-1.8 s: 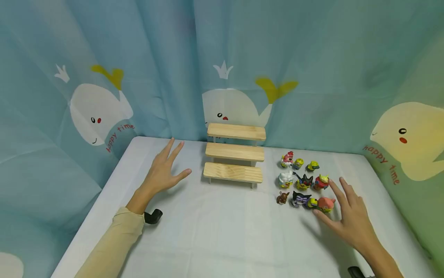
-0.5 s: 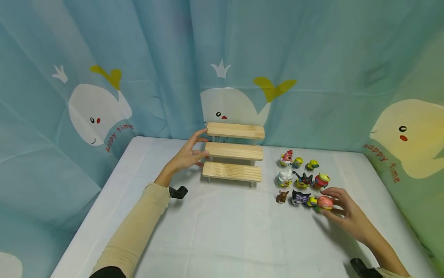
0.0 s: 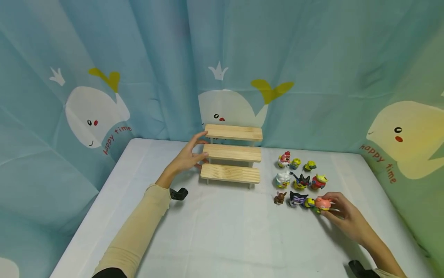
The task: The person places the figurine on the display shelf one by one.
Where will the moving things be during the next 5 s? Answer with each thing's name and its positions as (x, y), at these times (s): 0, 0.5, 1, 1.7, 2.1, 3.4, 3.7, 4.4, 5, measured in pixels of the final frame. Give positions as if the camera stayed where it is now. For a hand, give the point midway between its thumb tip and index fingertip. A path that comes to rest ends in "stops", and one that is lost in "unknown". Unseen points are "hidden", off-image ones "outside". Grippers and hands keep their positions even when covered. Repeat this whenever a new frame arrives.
pink-hooded green figurine: (323, 205) (322, 205) (321, 204) (336, 199) (341, 184) (285, 137) (270, 127) (242, 118) (220, 119)
right hand: (330, 206) (330, 205) (329, 204) (346, 201) (351, 185) (294, 137) (279, 127) (250, 118) (228, 118)

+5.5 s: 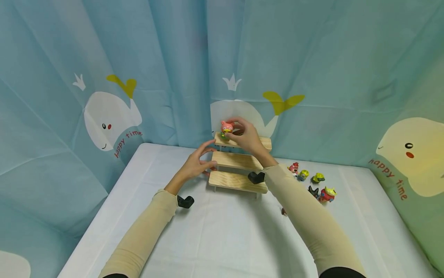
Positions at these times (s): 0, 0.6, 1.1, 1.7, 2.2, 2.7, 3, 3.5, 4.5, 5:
right hand: (233, 129) (231, 129) (232, 129) (245, 130) (266, 146) (293, 165) (314, 179) (337, 200) (328, 215) (327, 217)

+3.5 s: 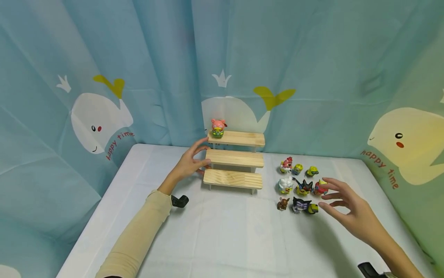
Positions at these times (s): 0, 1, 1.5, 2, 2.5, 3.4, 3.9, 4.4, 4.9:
small green and purple alien figurine: (313, 208) (313, 208) (312, 209) (312, 209) (313, 209) (326, 194) (325, 183) (317, 172) (302, 160)
right hand: (329, 193) (322, 208) (321, 210) (322, 210) (324, 208) (336, 193) (336, 182) (330, 171) (314, 157)

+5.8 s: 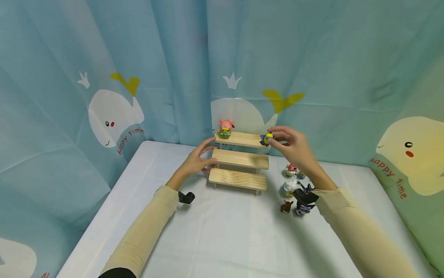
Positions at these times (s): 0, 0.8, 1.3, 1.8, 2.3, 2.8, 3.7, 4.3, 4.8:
small green and purple alien figurine: (266, 139) (245, 131) (239, 130) stops
right hand: (276, 136) (255, 127) (248, 127) (247, 129) (246, 128) (247, 129) (246, 129) (252, 128) (271, 141)

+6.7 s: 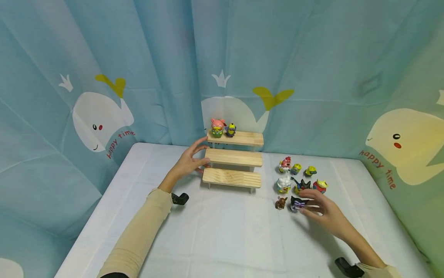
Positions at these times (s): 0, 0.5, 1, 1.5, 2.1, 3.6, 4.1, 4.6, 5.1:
black and purple Kuromi figurine: (298, 205) (298, 204) (298, 204) (298, 204) (298, 204) (296, 177) (286, 163) (276, 150) (256, 138)
right hand: (308, 202) (304, 204) (303, 205) (303, 205) (304, 205) (303, 177) (293, 163) (282, 151) (263, 138)

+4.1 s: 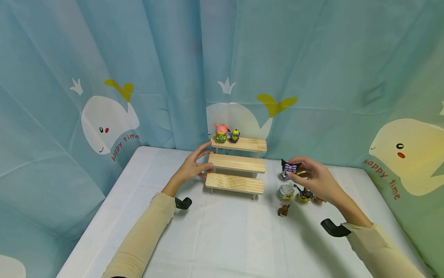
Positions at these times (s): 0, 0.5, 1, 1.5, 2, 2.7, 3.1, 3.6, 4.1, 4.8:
black and purple Kuromi figurine: (289, 169) (279, 156) (260, 144) (253, 137) (248, 135) stops
right hand: (297, 170) (286, 157) (266, 144) (259, 137) (255, 135) (254, 135) (258, 134) (265, 136) (274, 139) (300, 160)

